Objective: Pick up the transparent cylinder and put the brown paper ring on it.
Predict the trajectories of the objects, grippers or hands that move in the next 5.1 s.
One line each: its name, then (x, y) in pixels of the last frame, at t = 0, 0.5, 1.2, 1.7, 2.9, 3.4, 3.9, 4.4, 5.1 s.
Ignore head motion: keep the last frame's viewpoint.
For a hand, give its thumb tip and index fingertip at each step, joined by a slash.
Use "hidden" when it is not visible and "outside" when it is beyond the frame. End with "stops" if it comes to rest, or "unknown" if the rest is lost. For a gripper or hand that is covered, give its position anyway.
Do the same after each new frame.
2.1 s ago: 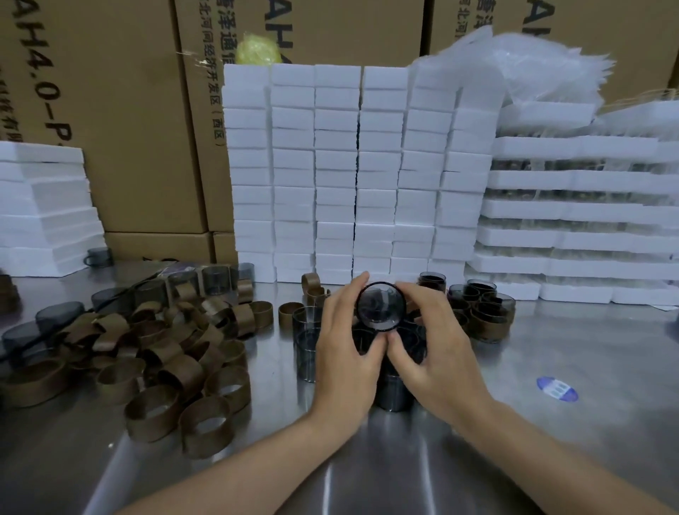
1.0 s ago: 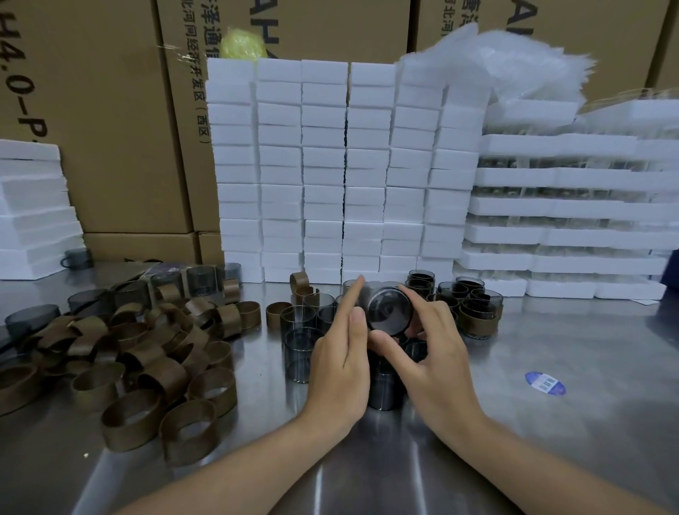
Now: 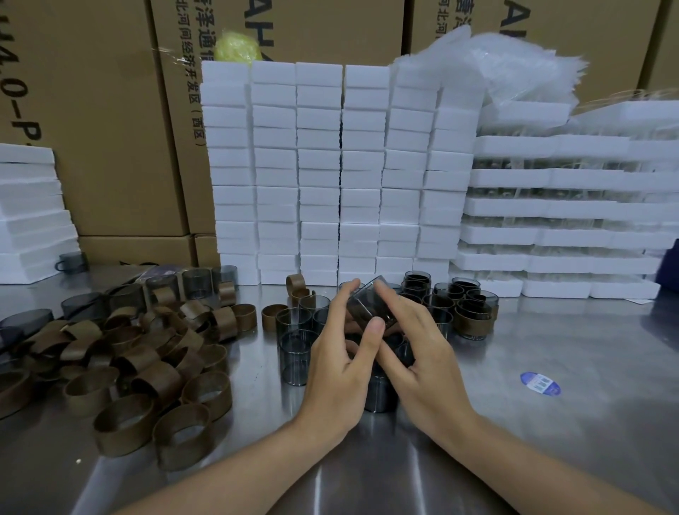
smoky transparent cylinder: (372, 305) (367, 312) (378, 324) (383, 322) (394, 333) (413, 317) (417, 316) (405, 323) (403, 322)
brown paper ring: (225, 323) (225, 323) (225, 323) (225, 323) hidden (322, 296) (360, 321) (357, 329) (343, 317)
left hand: (378, 321)/(361, 279) (369, 310)/(362, 287) (369, 311)/(375, 298) (366, 317)/(367, 288) (234, 325)/(243, 295) (341, 310)/(326, 267) (354, 339)/(378, 299) (347, 348)/(377, 318) (367, 334)/(352, 290)
right hand: (375, 336)/(379, 285) (378, 344)/(369, 298) (378, 347)/(369, 295) (362, 343)/(378, 291) (361, 358)/(381, 314) (378, 336)/(409, 296) (378, 326)/(417, 290) (372, 339)/(407, 296) (382, 341)/(394, 298)

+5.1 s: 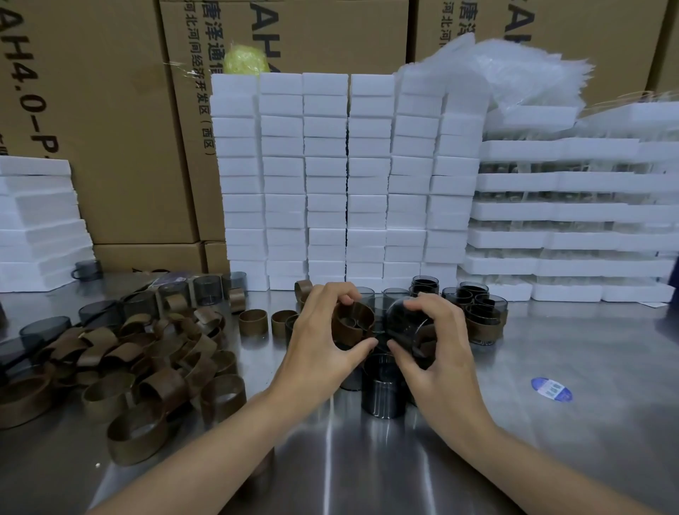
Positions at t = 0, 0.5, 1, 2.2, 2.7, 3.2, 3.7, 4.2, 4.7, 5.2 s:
smoky transparent cylinder: (412, 328) (405, 326) (404, 338) (405, 337) (405, 344) (410, 361) (399, 334) (403, 334) (395, 336) (393, 331)
brown paper ring: (352, 324) (360, 328) (364, 331) (379, 342) (387, 349) (406, 370) (398, 343) (402, 342) (395, 344) (392, 332)
left hand: (376, 339)/(360, 297) (378, 345)/(376, 304) (386, 341)/(379, 309) (369, 309)/(368, 344) (377, 322)/(393, 323) (401, 352)/(414, 322) (391, 331)/(385, 302) (402, 333)/(403, 299) (400, 343)/(400, 302) (388, 305)/(401, 302)
right hand: (391, 346)/(402, 304) (382, 356)/(399, 304) (376, 362)/(402, 306) (364, 354)/(400, 312) (366, 366)/(400, 300) (388, 382)/(399, 298) (378, 352)/(402, 289) (375, 357)/(396, 299) (371, 354)/(389, 302) (375, 352)/(392, 293)

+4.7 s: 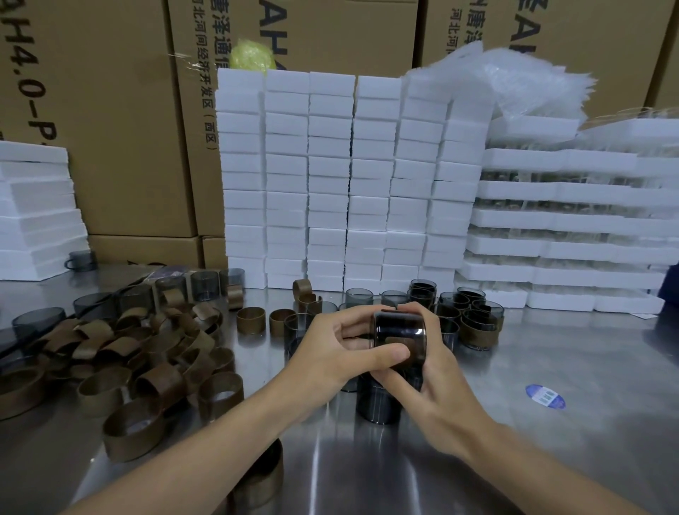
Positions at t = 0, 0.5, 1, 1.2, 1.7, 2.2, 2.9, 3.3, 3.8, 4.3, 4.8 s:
smoky transparent cylinder: (399, 340) (398, 335) (387, 314) (399, 312) (406, 332) (412, 334) (520, 355) (511, 350) (518, 348) stops
brown paper ring: (399, 348) (397, 336) (387, 316) (400, 314) (407, 336) (412, 336) (521, 361) (510, 355) (521, 355) stops
smoky transparent cylinder: hidden hidden (424, 389) (424, 389) (424, 389) (424, 389) (424, 389) (424, 389) (429, 383) (403, 323) (382, 304)
left hand: (402, 347)/(402, 306) (392, 309)/(404, 306) (349, 296)/(398, 317) (380, 302)/(395, 297) (390, 323)/(398, 327) (399, 326)/(407, 316) (396, 354)/(396, 357) (383, 342)/(385, 352) (362, 340)/(364, 340) (400, 359)/(382, 298) (379, 333)/(357, 284)
right hand: (372, 357)/(391, 306) (378, 355)/(394, 297) (387, 333)/(397, 286) (400, 326)/(404, 280) (402, 337)/(405, 319) (398, 336)/(414, 320) (499, 350)/(532, 360) (496, 343)/(517, 334) (420, 390)/(435, 387) (421, 347)/(416, 335) (416, 351)/(401, 309)

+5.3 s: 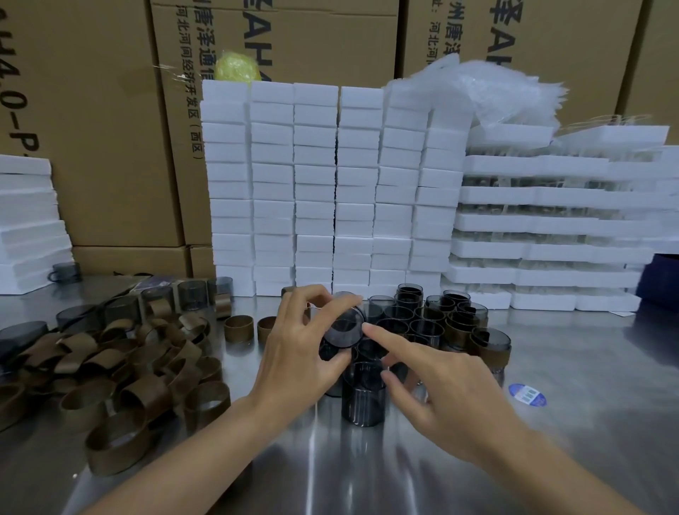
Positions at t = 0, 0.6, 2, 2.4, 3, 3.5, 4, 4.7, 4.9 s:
smoky transparent cylinder: (342, 325) (362, 331) (362, 317) (359, 318) (359, 316) (397, 323) (429, 319) (413, 327) (415, 333)
brown paper ring: hidden hidden hidden hidden hidden hidden hidden (266, 308) (289, 282)
left hand: (341, 345)/(352, 296) (363, 352)/(358, 300) (354, 298)/(363, 314) (355, 292)/(380, 334) (352, 285)/(376, 329) (389, 326)/(371, 304) (248, 363)/(240, 350) (276, 280)/(276, 286) (277, 255)/(300, 261)
right hand: (384, 376)/(366, 320) (378, 383)/(366, 311) (379, 363)/(369, 288) (388, 356)/(370, 279) (412, 303)/(367, 285) (390, 320)/(385, 324) (431, 306)/(422, 319) (406, 320)/(405, 319) (399, 343)/(413, 310)

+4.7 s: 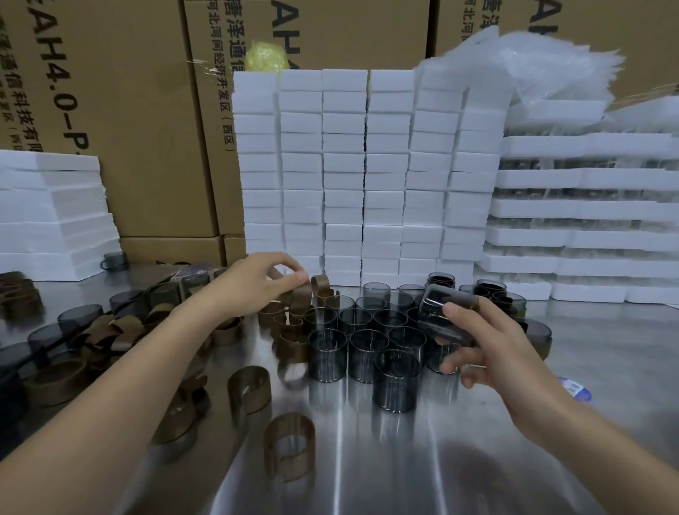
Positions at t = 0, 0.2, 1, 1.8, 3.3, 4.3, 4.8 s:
smoky transparent cylinder: (448, 314) (449, 320) (460, 301) (459, 336) (450, 342) (444, 357) (448, 365)
brown paper ring: (298, 294) (320, 269) (400, 316) (433, 341) (449, 355) (442, 365) (444, 372)
left hand: (307, 268)/(307, 273) (309, 243)/(331, 249) (392, 283)/(413, 309) (418, 285)/(410, 353) (430, 308)/(456, 342) (426, 346)/(421, 333) (427, 353)/(426, 341)
right hand: (440, 307)/(439, 306) (432, 330)/(447, 297) (420, 322)/(465, 267) (407, 357)/(445, 308) (418, 357)/(429, 307) (407, 374)/(423, 313) (413, 378)/(434, 330)

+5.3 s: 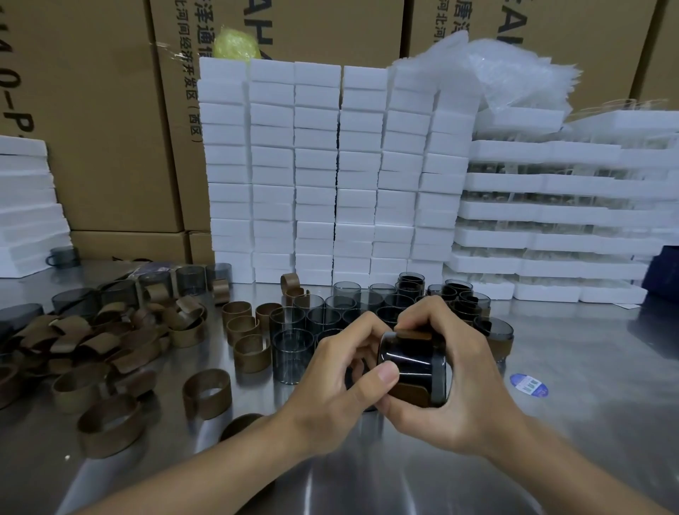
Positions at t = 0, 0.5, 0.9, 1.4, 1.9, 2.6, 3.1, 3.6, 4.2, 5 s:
smoky transparent cylinder: (413, 368) (395, 333) (392, 305) (390, 312) (486, 290) (523, 337) (506, 329) stops
brown paper ring: (411, 377) (381, 338) (389, 308) (390, 315) (483, 297) (523, 342) (508, 336) stops
smoky transparent cylinder: hidden hidden hidden hidden (412, 346) (412, 346) (412, 346) (412, 346) (414, 347) (373, 311)
left hand: (394, 358)/(396, 351) (361, 309)/(393, 333) (379, 325)/(378, 276) (378, 327)/(379, 287) (379, 337)/(389, 312) (373, 333)/(387, 331) (378, 355)/(382, 365) (372, 349)/(374, 352) (374, 374)/(372, 337) (386, 339)/(366, 280)
right hand: (379, 387)/(404, 337) (377, 359)/(397, 304) (397, 322)/(399, 288) (403, 327)/(403, 274) (469, 309)/(496, 297) (516, 350)/(522, 332) (497, 358)/(492, 314) (492, 356)/(493, 312) (415, 360)/(414, 337) (396, 334)/(389, 317)

